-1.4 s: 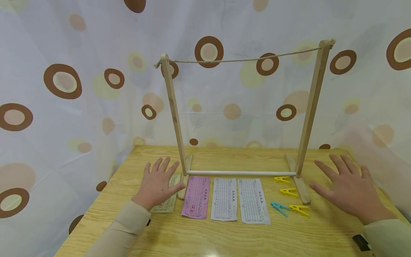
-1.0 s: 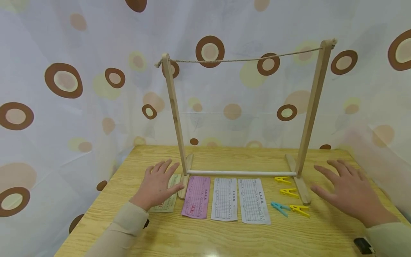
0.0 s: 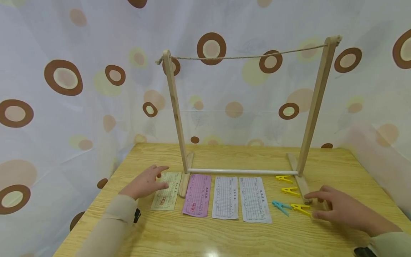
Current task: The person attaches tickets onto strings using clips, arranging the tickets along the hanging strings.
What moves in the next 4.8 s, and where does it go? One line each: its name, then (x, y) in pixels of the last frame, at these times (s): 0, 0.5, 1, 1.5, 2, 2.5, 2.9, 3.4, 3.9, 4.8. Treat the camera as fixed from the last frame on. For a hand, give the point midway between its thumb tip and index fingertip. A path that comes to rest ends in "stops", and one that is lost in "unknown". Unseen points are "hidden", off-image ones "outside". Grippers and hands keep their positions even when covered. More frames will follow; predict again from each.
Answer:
pale yellow paper ticket: (166, 192) (166, 192) (166, 192) (165, 191) (165, 190) (166, 190) (166, 190) (168, 187) (175, 181) (189, 172)
yellow plastic clothespin: (301, 208) (301, 208) (301, 208) (300, 209) (302, 208) (304, 205) (304, 202) (302, 192) (305, 182) (308, 165)
left hand: (176, 174) (172, 174) (173, 175) (170, 177) (165, 179) (164, 177) (166, 174) (168, 170) (175, 166) (188, 153)
right hand: (308, 203) (306, 208) (305, 212) (304, 210) (306, 210) (306, 203) (306, 200) (305, 189) (308, 181) (310, 161)

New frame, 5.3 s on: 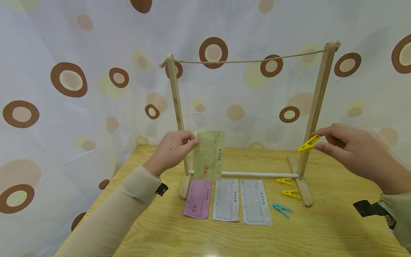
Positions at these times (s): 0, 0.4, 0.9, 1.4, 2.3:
pale yellow paper ticket: (209, 155) (215, 148) (229, 138) (248, 128) (275, 105)
yellow plastic clothespin: (309, 144) (310, 134) (308, 119) (311, 101) (311, 57)
left hand: (201, 145) (207, 139) (221, 127) (238, 118) (262, 96)
right hand: (313, 143) (314, 133) (314, 116) (317, 100) (322, 52)

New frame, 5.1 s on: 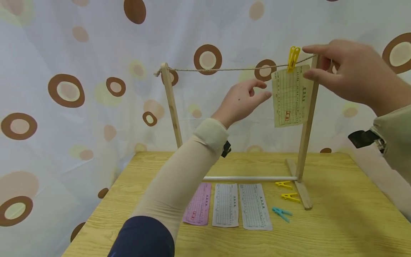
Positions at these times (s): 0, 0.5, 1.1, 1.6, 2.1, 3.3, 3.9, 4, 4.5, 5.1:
left hand: (271, 92) (263, 100) (250, 114) (234, 128) (223, 152) (201, 180) (199, 184) (199, 184) (198, 188) (197, 190)
right hand: (304, 65) (300, 83) (297, 105) (295, 123) (294, 142) (289, 194) (285, 210) stops

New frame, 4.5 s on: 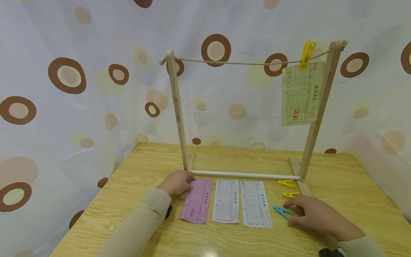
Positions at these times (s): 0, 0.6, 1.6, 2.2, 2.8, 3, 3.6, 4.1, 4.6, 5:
pink paper ticket: (196, 201) (199, 200) (199, 199) (201, 193) (202, 191) (203, 188) (206, 178) (208, 175) (212, 172) (214, 169)
blue plastic clothespin: (282, 211) (281, 211) (285, 204) (289, 197) (290, 194) (290, 193) (291, 187) (293, 182) (292, 178) (291, 171)
left hand: (199, 183) (198, 184) (199, 178) (202, 171) (203, 169) (202, 168) (204, 164) (206, 161) (209, 157) (211, 154)
right hand: (286, 212) (287, 211) (288, 200) (293, 193) (294, 189) (294, 188) (296, 183) (296, 179) (295, 175) (295, 169)

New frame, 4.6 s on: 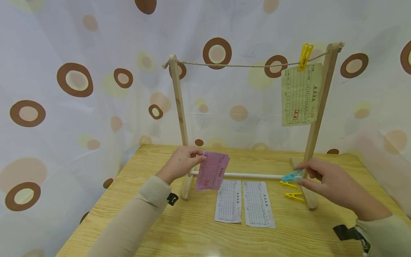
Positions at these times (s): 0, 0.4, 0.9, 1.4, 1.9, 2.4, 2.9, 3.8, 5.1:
pink paper ticket: (213, 171) (215, 167) (218, 163) (222, 160) (227, 156) (228, 152) (228, 149) (233, 138) (247, 120)
blue plastic clothespin: (292, 177) (291, 170) (290, 164) (288, 155) (287, 146) (285, 136) (284, 130) (285, 115) (291, 85)
left hand: (211, 158) (212, 154) (215, 151) (219, 147) (223, 143) (224, 140) (224, 135) (228, 125) (239, 106)
right hand: (295, 175) (295, 169) (295, 163) (294, 154) (294, 144) (293, 136) (291, 130) (294, 115) (301, 84)

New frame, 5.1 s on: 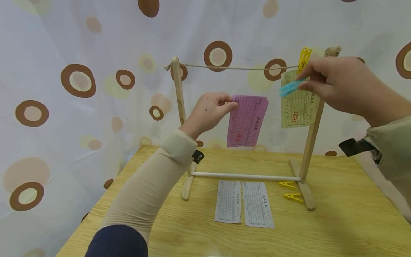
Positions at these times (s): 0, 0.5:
blue plastic clothespin: (290, 88) (288, 78)
right hand: (300, 87) (299, 77)

